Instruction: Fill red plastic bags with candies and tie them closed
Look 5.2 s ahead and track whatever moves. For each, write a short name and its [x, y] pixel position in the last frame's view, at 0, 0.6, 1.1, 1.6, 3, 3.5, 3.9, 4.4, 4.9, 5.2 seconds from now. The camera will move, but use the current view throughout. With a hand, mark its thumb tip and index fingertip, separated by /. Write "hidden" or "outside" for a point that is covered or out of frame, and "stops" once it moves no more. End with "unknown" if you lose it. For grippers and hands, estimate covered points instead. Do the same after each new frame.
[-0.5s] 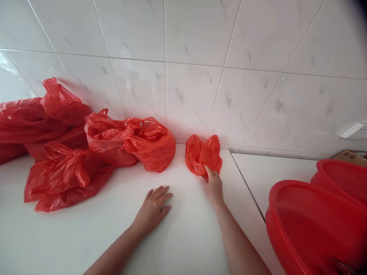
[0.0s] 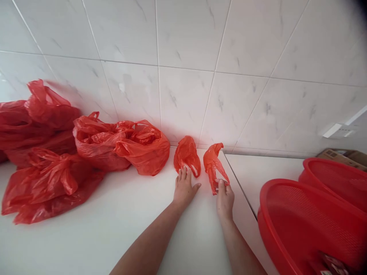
red plastic bag with handles: [214, 164] [196, 178] [193, 183] [193, 182] [199, 193] [184, 206] [188, 200] [191, 207] [182, 215] [185, 213]
left hand: [200, 183]/[193, 169] [182, 205]/[180, 182] [153, 186]/[154, 178] [159, 189]/[162, 183] [168, 210]/[176, 215] [192, 270]/outside [183, 185]/[182, 183] [168, 220]/[177, 211] unknown
right hand: [221, 180]/[216, 180] [200, 196]/[193, 201] [234, 182]/[228, 188] [208, 192]/[215, 184] [208, 192]/[201, 187] unknown

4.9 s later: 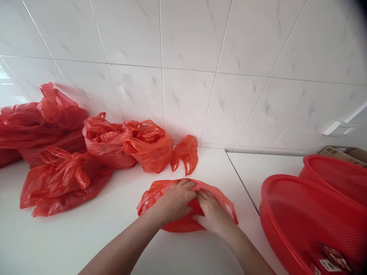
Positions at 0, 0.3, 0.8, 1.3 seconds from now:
red plastic bag with handles: [188, 208] [190, 205] [185, 207] [195, 204]
right hand: [201, 214]/[191, 202] [208, 217]/[198, 200] [205, 184]/[202, 178] [196, 192]/[193, 191]

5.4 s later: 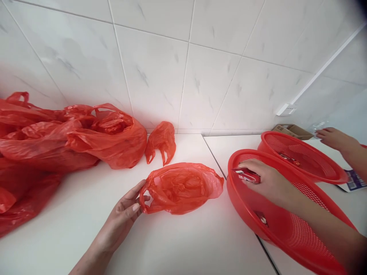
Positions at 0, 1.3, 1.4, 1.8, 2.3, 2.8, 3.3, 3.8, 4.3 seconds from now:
red plastic bag with handles: [181, 189] [178, 186] [179, 187] [173, 188] [175, 189] [172, 177] [165, 174] [170, 183] [180, 182]
handful of red candy packets: [248, 175] [182, 182] [182, 182] [182, 182] [182, 182] hidden hidden hidden hidden
small red and white candy packets: [262, 218] [255, 195] [254, 194] [195, 176] [176, 193] hidden hidden hidden hidden
left hand: [138, 202]/[144, 181] [138, 200]/[143, 181] [138, 200]/[144, 182] [137, 202]/[144, 181] [143, 201]/[139, 181] [115, 157]/[99, 132] [105, 137]/[113, 120] [160, 147]/[158, 135] [176, 169]/[178, 155]

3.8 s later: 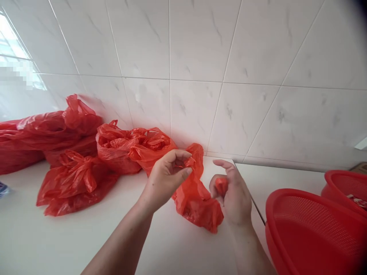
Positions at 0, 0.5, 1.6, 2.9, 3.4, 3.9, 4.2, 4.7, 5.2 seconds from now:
red plastic bag with handles: [196, 202] [205, 206] [204, 202] [203, 210] [198, 208] [196, 212] [197, 212] [201, 216] [200, 217]
left hand: [192, 168]/[191, 158] [203, 191]/[206, 178] [202, 181]/[201, 186] [200, 241]/[187, 185] unknown
right hand: [231, 167]/[215, 165] [207, 171]/[207, 184] [212, 178]/[204, 171] [218, 211]/[212, 185] [197, 208]/[198, 199] [198, 209]/[201, 201] [211, 203]/[210, 189] [216, 195]/[208, 189] [211, 199]/[212, 195]

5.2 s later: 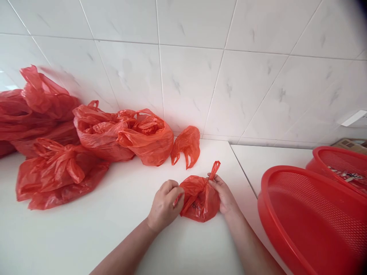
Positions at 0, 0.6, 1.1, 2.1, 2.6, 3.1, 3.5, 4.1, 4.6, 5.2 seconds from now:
red plastic bag with handles: [199, 198] [201, 198] [201, 197] [199, 199] [202, 200] [201, 199] [202, 202] [205, 201] [115, 168] [102, 186]
left hand: [182, 196]/[184, 195] [181, 215]/[185, 222] [184, 201]/[180, 207] [187, 225]/[199, 209] [194, 229]/[197, 196] [199, 208]/[202, 216] [197, 214]/[199, 227] [192, 210]/[205, 203] [114, 176]/[108, 162] [194, 183]/[196, 181]
right hand: [209, 181]/[210, 176] [220, 175]/[223, 180] [221, 174]/[221, 176] [216, 178]/[210, 174] [217, 177]/[212, 178] [215, 177]/[211, 181] [212, 177]/[212, 184] [223, 172]/[212, 175] [217, 175]/[211, 175] [227, 171]/[212, 170]

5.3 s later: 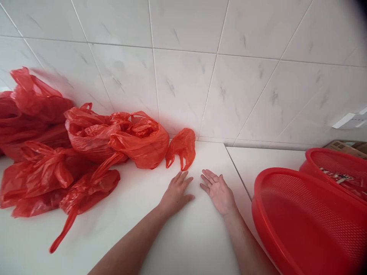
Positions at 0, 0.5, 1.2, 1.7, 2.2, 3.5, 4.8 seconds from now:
left hand: [192, 194]/[193, 181] [177, 178]/[182, 172] [183, 183]/[184, 183] [182, 182]/[182, 182] [183, 183]/[182, 184] [180, 181]/[177, 185] [179, 186]/[180, 183]
right hand: [220, 174]/[206, 170] [183, 196]/[186, 176] [185, 203]/[177, 183] [183, 206]/[178, 187] [181, 206]/[178, 188] [181, 211]/[174, 191] [181, 207]/[175, 189]

